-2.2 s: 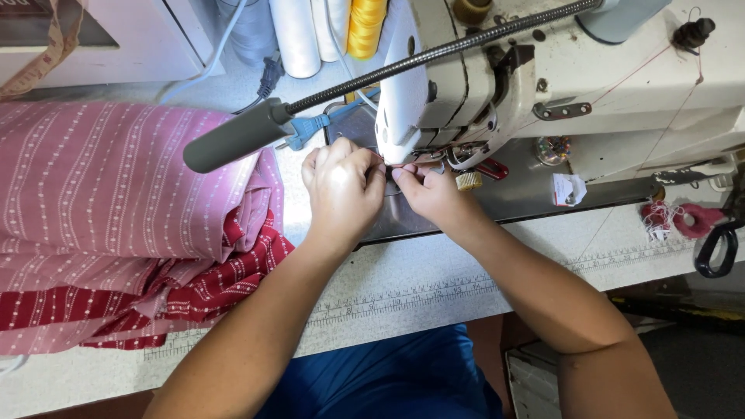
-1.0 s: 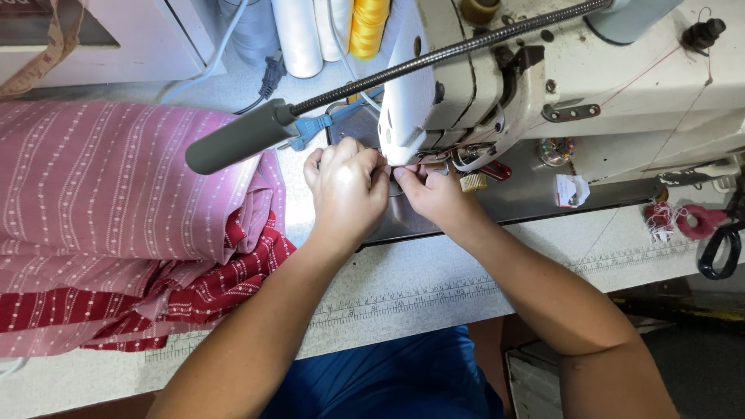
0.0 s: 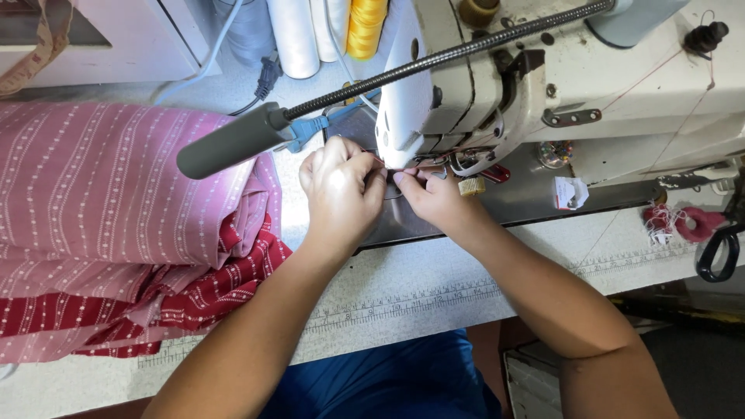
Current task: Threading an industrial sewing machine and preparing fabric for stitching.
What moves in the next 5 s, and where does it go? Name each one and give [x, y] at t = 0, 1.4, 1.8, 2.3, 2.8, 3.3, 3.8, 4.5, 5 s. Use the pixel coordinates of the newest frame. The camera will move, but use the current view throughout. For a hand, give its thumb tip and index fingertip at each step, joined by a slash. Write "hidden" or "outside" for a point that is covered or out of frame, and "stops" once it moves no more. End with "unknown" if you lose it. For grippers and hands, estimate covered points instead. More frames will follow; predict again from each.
right hand: [401, 163]/[409, 175] [399, 177]/[409, 180] [398, 176]/[408, 180] [399, 180]/[408, 186] [400, 180]/[410, 187] [399, 176]/[408, 183] stops

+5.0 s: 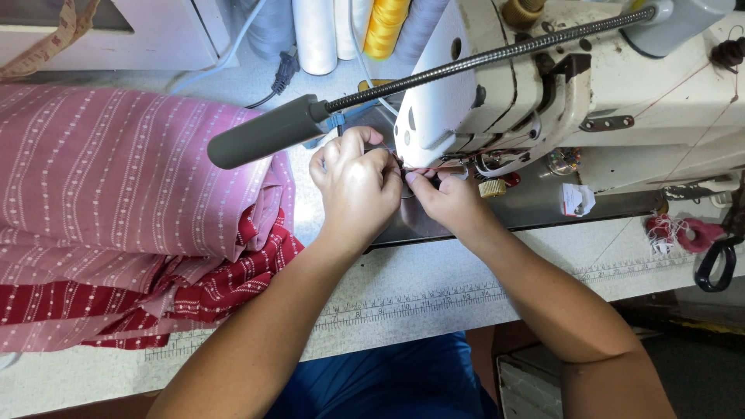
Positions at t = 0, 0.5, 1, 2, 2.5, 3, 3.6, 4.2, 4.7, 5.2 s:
right hand: [411, 171]/[421, 181] [414, 175]/[425, 184] [417, 178]/[429, 187] [417, 172]/[426, 180] [418, 173]/[425, 180] [413, 163]/[422, 156] [412, 169]/[420, 167] [413, 170]/[426, 177] [411, 166]/[426, 175] [407, 164]/[419, 173]

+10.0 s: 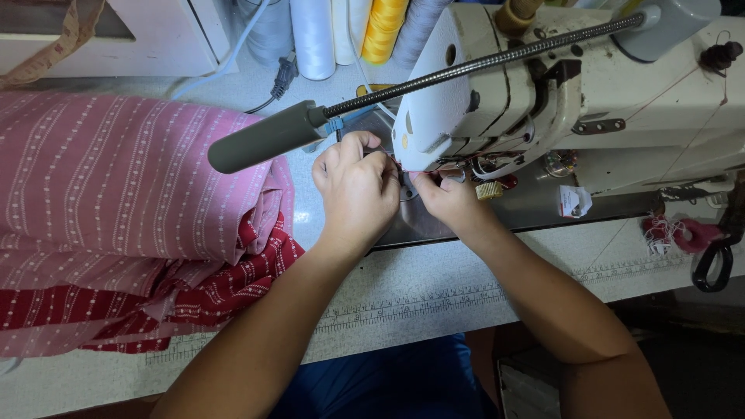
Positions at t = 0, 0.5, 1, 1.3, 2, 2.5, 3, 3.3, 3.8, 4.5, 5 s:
gray gooseneck lamp: [268, 136] [268, 136] [268, 136] [268, 136] [268, 136] [268, 136] [259, 146] [292, 235] [289, 236] [308, 231] [303, 217]
left hand: [387, 176]/[391, 179] [389, 177]/[392, 179] [388, 177]/[392, 179] [389, 176]/[392, 178] [390, 175]/[390, 180] [389, 176]/[386, 176] [380, 167]/[374, 154] [381, 166]/[375, 156] [345, 179]/[343, 177] [388, 170]/[387, 175] [403, 185]/[405, 188]
right hand: [414, 159]/[423, 169] [415, 165]/[424, 174] [412, 163]/[424, 174] [408, 159]/[421, 171] [412, 162]/[425, 173] [422, 271]/[407, 280] [304, 197]/[263, 131] [298, 233]/[327, 214] [310, 202]/[302, 208] [359, 171]/[355, 212] [437, 270]/[446, 273]

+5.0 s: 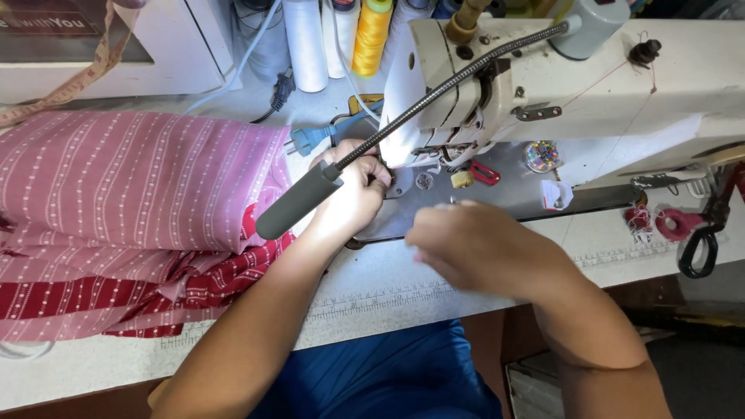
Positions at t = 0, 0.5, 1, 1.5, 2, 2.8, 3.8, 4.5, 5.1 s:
red thread snips: [481, 172] [459, 173] [440, 174] [412, 196] [419, 182] [410, 187] [428, 177] [439, 171] [438, 171]
left hand: [390, 179]/[392, 182] [388, 173]/[385, 177] [391, 184]/[389, 187] [389, 198]/[390, 200] [388, 185]/[389, 186] [388, 183]/[392, 178] [386, 186]/[387, 186] [379, 171]/[378, 176] [380, 165]/[377, 174]
right hand: [419, 250]/[427, 254] [436, 169]/[445, 164] [414, 185]/[416, 177] [394, 194]/[392, 194] [403, 180]/[399, 174] [399, 196]/[389, 172] [427, 191]/[435, 182] [431, 180]/[447, 166] [426, 177]/[442, 158]

